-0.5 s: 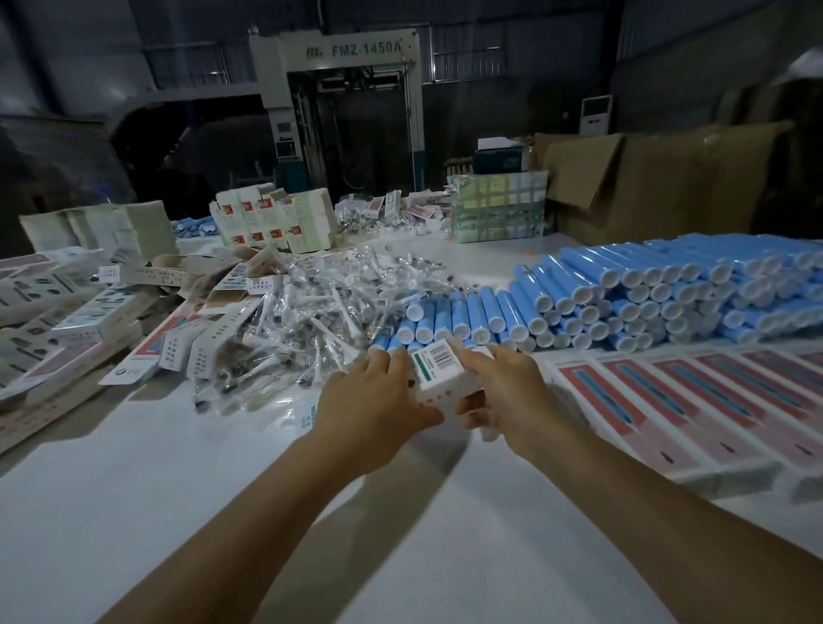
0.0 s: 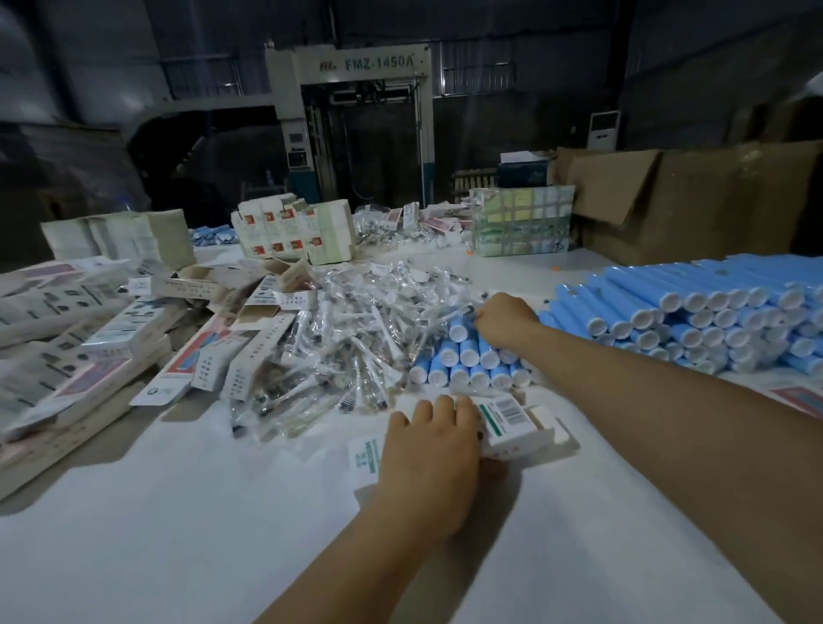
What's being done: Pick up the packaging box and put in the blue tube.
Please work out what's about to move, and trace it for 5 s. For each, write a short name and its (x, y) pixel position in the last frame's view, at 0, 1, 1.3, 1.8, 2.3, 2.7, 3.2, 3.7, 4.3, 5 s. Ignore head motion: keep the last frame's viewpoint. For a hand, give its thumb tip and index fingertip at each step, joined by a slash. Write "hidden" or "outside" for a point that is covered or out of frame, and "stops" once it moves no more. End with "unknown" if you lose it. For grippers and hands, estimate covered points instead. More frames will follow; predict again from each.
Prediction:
white and red packaging box: (453, 444) (447, 433) (452, 426) (451, 429) (460, 444) (463, 441) (440, 423) (458, 433) (441, 428) (454, 445)
plastic-wrapped white brush head: hidden hidden hidden hidden hidden (458, 318) (569, 355) hidden hidden hidden
left hand: (502, 444)/(469, 391) (508, 440)/(470, 379) (508, 435)/(462, 378) (504, 434)/(459, 380) (508, 444)/(475, 391) (510, 443)/(477, 393) (493, 427)/(448, 371) (513, 443)/(467, 371) (497, 424)/(448, 367) (518, 450)/(471, 381)
right hand: (487, 323)/(488, 331) (577, 353)/(664, 295) (581, 340)/(631, 280) (578, 339)/(575, 373) (467, 310)/(479, 321) (471, 311)/(476, 314) (604, 334)/(603, 349) (537, 382)/(536, 396) (545, 394)/(523, 382) (528, 403)/(523, 403)

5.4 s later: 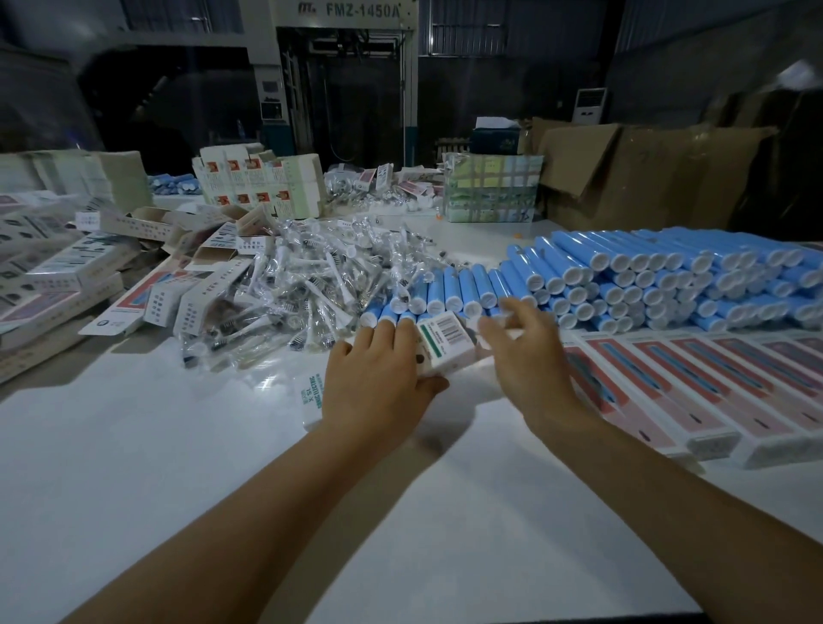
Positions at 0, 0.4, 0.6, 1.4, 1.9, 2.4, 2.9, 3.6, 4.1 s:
white and red packaging box: (392, 365) (399, 369) (396, 372) (399, 377) (390, 372) (389, 369) (385, 338) (451, 336) (610, 403)
left hand: (446, 371)/(406, 314) (455, 372)/(413, 313) (454, 374)/(417, 311) (445, 394)/(410, 328) (448, 371)/(408, 313) (448, 368)/(403, 306) (352, 268)/(403, 298) (396, 350)/(406, 364) (395, 372)/(406, 370)
right hand: (481, 311)/(492, 291) (452, 336)/(453, 324) (455, 340)/(459, 309) (473, 334)/(452, 330) (461, 337)/(449, 329) (446, 344)/(451, 306) (418, 329)/(434, 279) (430, 331)/(442, 261) (568, 396)/(572, 354)

